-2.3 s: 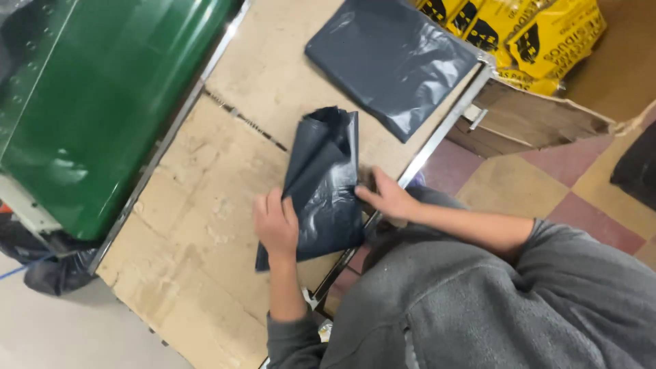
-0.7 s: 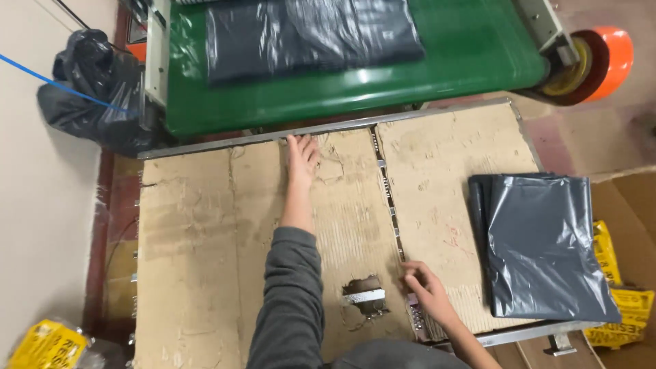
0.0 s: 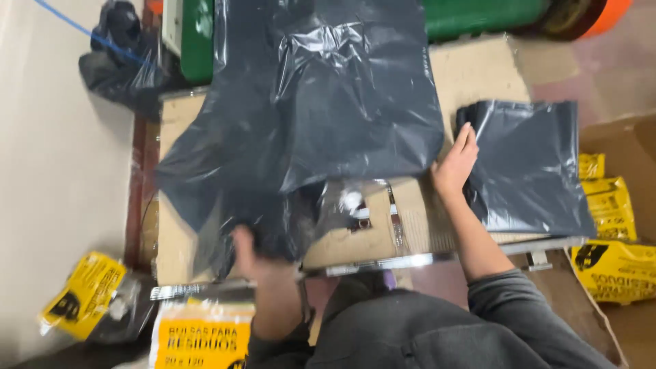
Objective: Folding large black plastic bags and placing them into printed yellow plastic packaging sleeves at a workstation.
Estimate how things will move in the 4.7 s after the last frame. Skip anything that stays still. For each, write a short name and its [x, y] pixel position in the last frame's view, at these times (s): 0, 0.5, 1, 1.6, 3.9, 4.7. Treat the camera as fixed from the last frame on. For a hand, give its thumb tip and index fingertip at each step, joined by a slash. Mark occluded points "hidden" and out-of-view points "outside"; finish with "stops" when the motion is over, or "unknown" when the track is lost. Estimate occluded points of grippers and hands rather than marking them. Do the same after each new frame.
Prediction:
large black plastic bag: [308, 123] [304, 173] [334, 129] [317, 177] [313, 175] [289, 177]
left hand: [240, 234]/[246, 211] [151, 119]/[157, 102] [230, 217]/[221, 224] [271, 263]/[257, 247] unknown
right hand: [440, 154]/[470, 124] [467, 211]/[465, 214] [455, 182]/[472, 174] [396, 249]/[401, 226] [441, 82]/[443, 75] [360, 188]/[370, 155]

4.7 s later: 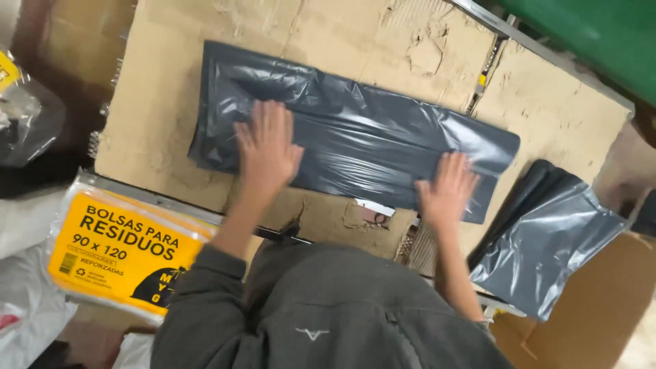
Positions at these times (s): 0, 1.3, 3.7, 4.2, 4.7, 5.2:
large black plastic bag: [354, 133] [389, 198] [446, 187] [420, 232] [403, 215] [321, 196]
yellow printed packaging sleeve: [128, 251] [128, 251] [128, 177] [331, 113] [299, 129] [271, 103]
left hand: [304, 144]/[286, 105] [349, 173]/[342, 189] [165, 182]/[158, 180] [354, 152]/[354, 146] [310, 175]/[314, 159] [230, 145]/[224, 140]
right hand: [411, 176]/[444, 148] [346, 251]/[342, 244] [501, 217]/[505, 206] [471, 254]/[469, 239] [456, 235]/[454, 219] [373, 244]/[374, 237]

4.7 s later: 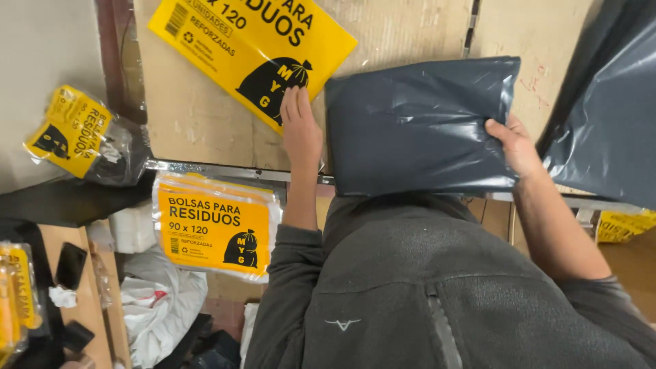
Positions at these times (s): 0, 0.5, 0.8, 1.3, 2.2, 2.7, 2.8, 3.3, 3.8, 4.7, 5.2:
large black plastic bag: [422, 125] [325, 131] [326, 122] [372, 162] outside hidden hidden hidden hidden hidden hidden
yellow printed packaging sleeve: [254, 46] [235, 46] [223, 30] [360, 77] outside outside outside stops
left hand: [305, 111]/[300, 90] [230, 112]/[223, 109] [244, 116]/[231, 97] [310, 181]/[324, 160] outside outside outside outside outside outside [267, 71]/[261, 80]
right hand: [489, 123]/[482, 107] [391, 159]/[393, 155] [340, 36]/[344, 33] [429, 148]/[431, 147] outside [654, 232]/[655, 233] [614, 227]/[614, 227] outside [615, 34]/[624, 27] outside [607, 85]/[634, 67]

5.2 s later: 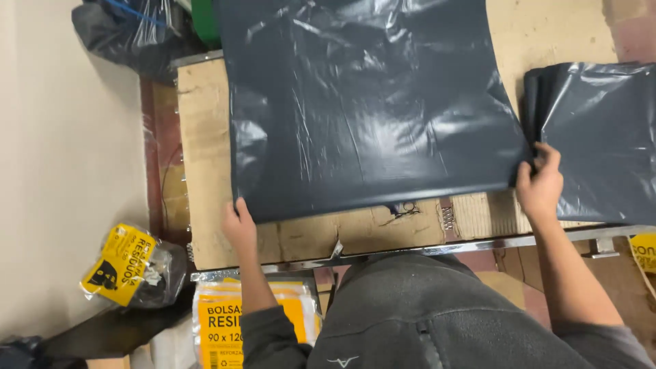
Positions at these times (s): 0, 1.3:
large black plastic bag: [369, 103] [383, 130]
left hand: [241, 200]/[239, 207] [311, 71]/[313, 69]
right hand: [521, 166]/[535, 149] [468, 9]/[481, 6]

